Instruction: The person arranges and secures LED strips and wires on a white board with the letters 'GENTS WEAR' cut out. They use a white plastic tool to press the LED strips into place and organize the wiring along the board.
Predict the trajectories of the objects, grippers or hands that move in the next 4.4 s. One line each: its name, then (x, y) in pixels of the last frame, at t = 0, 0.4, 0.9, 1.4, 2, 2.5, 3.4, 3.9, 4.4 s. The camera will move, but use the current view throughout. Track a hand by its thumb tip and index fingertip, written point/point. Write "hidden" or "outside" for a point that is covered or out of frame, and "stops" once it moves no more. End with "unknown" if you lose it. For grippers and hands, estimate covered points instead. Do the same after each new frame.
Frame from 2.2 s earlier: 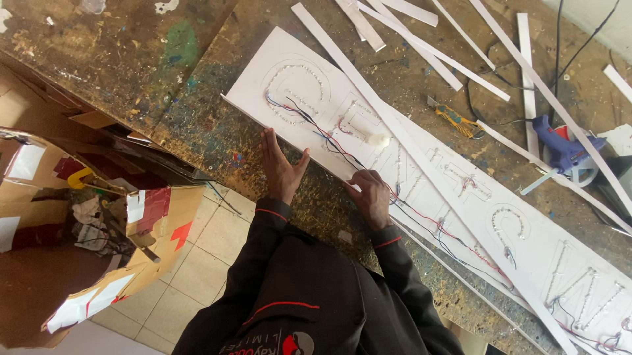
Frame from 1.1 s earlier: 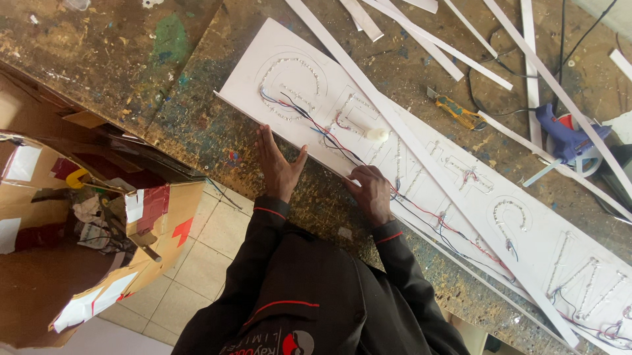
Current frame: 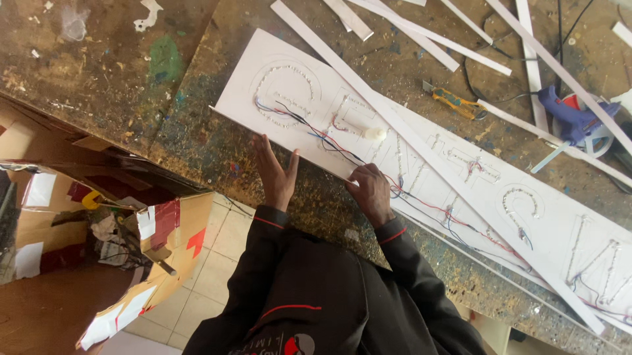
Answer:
long narrow white edging strip: (380, 202) (382, 202) (379, 199) (376, 197) (376, 197) (371, 193) (369, 192) stops
left hand: (299, 152)/(264, 134) (321, 173)/(321, 163) (330, 170)/(331, 170) (333, 171)/(331, 173) (334, 172)/(330, 171) (316, 163)/(309, 160) (318, 156)/(311, 159) (291, 146)/(289, 146) (288, 141)/(288, 142)
right hand: (343, 180)/(352, 184) (344, 182)/(353, 184) (346, 181)/(351, 183) (345, 181)/(349, 182) (335, 173)/(338, 178) (334, 175)/(336, 174) (319, 163)/(320, 168) (319, 163)/(320, 170) (307, 158)/(306, 162)

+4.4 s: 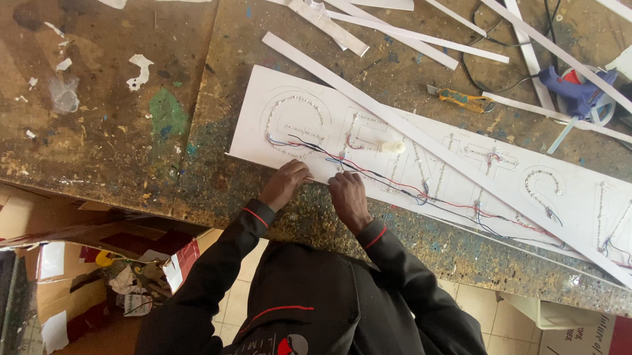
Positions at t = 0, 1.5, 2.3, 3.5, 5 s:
left hand: (313, 175)/(312, 175) (300, 176)/(298, 175) (254, 162)/(253, 163) (289, 172)/(289, 170) (386, 206)/(384, 197)
right hand: (333, 186)/(333, 190) (309, 177)/(308, 182) (310, 178)/(311, 185) (309, 182)/(310, 184) (406, 210)/(403, 208)

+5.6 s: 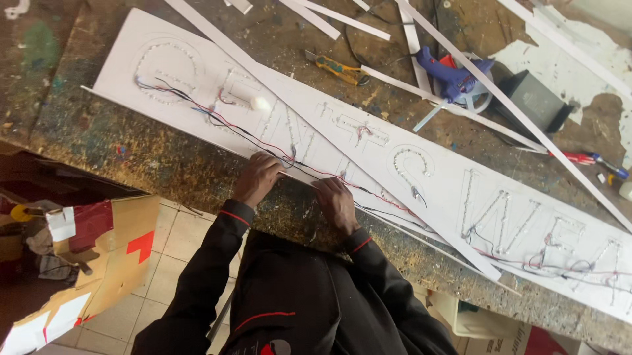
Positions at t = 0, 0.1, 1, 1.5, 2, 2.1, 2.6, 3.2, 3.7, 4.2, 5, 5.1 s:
small white glue bottle: (260, 104) (260, 104) (260, 104) (260, 104) (260, 104) (260, 104) (260, 104) (260, 104) (256, 117) (264, 146) (269, 143) (271, 144)
long narrow white edging strip: (299, 179) (301, 180) (303, 182) (316, 186) (313, 187) (312, 188) (305, 182) (305, 182) (307, 180) stops
left hand: (283, 175)/(282, 171) (282, 176)/(282, 173) (285, 176)/(283, 171) (283, 175)/(260, 164) (310, 178)/(270, 165) (313, 179)/(270, 165) (310, 175)/(266, 163) (312, 174)/(268, 162) stops
right hand: (316, 188)/(313, 186) (315, 189)/(313, 188) (332, 198)/(331, 196) (337, 196)/(334, 194) (333, 196)/(330, 193) (330, 196)/(328, 192) (310, 185)/(311, 186) (281, 126)/(280, 118) (251, 121)/(246, 107) (259, 147)/(268, 138) (265, 143)/(270, 137) (268, 145)/(273, 138)

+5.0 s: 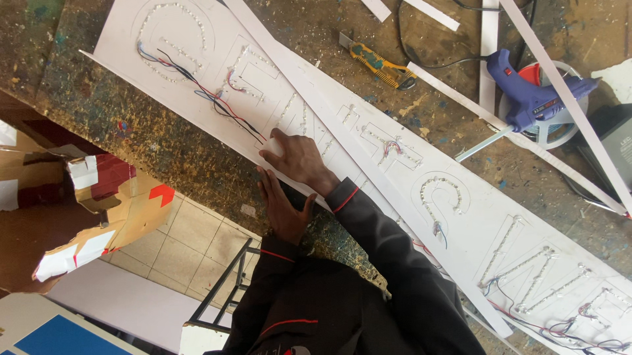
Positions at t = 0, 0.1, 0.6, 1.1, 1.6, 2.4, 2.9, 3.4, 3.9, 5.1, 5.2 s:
small white glue bottle: (274, 147) (276, 149) (297, 163) (318, 179) (348, 197) (328, 168) stops
long narrow white edging strip: (312, 195) (313, 197) (313, 197) (315, 203) (311, 205) (311, 214) (316, 214) stops
small black block: (293, 194) (294, 196) (295, 197) (293, 199) (291, 201) (287, 208) (287, 212) (286, 211) (290, 211) (291, 206) (293, 206)
left hand: (321, 194)/(270, 169) (321, 193)/(270, 169) (320, 197)/(269, 169) (318, 198)/(268, 171) (315, 199)/(266, 173) (311, 205)/(262, 177) (307, 205)/(260, 181) (307, 205)/(261, 179) (318, 211)/(260, 179) (316, 203)/(266, 174) (317, 205)/(271, 174)
right hand: (265, 152)/(275, 142) (268, 154)/(277, 144) (288, 168)/(296, 159) (308, 185)/(316, 174) (333, 206)/(346, 200) (327, 222)/(336, 216) (335, 222)/(340, 222) (333, 222)/(338, 222) stops

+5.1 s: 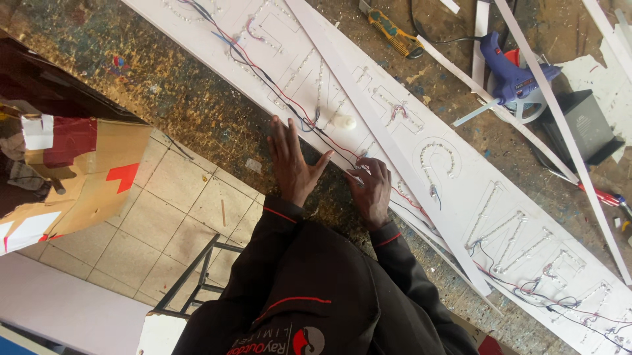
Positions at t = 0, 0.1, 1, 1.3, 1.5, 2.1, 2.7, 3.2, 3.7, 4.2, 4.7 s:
small black block: (310, 154) (311, 154) (331, 164) (331, 164) (330, 165) hidden hidden hidden hidden hidden hidden
left hand: (335, 152)/(288, 118) (336, 154)/(293, 119) (349, 161)/(322, 121) (348, 161)/(321, 122) (348, 162)/(321, 122) (363, 170)/(347, 133) (363, 169)/(341, 135) (363, 167)/(342, 135) (360, 166)/(346, 137) (360, 168)/(354, 145) (387, 204)/(388, 203)
right hand: (344, 173)/(350, 174) (344, 173)/(350, 174) (346, 175)/(350, 174) (347, 174)/(352, 174) (347, 174)/(351, 174) (352, 171)/(354, 175) (355, 169)/(356, 174) (373, 195)/(380, 182) (387, 194)/(391, 193) (400, 197)/(403, 197) (400, 201)/(403, 201)

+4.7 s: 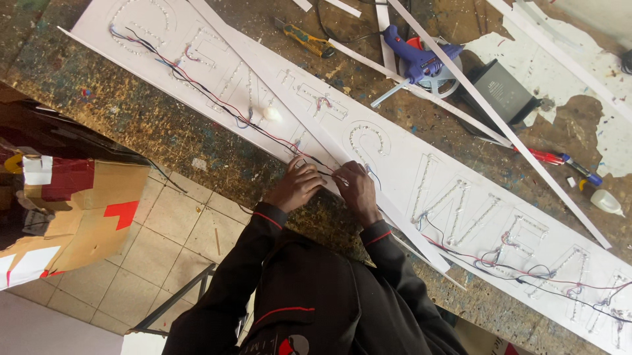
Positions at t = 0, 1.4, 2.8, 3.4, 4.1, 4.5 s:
left hand: (322, 184)/(322, 182) (324, 182)/(325, 178) (320, 182)/(329, 176) (319, 181)/(327, 176) (314, 178)/(313, 166) (324, 182)/(285, 161)
right hand: (331, 178)/(334, 177) (371, 176)/(375, 164) (362, 210)/(365, 210) (333, 188)/(332, 190) stops

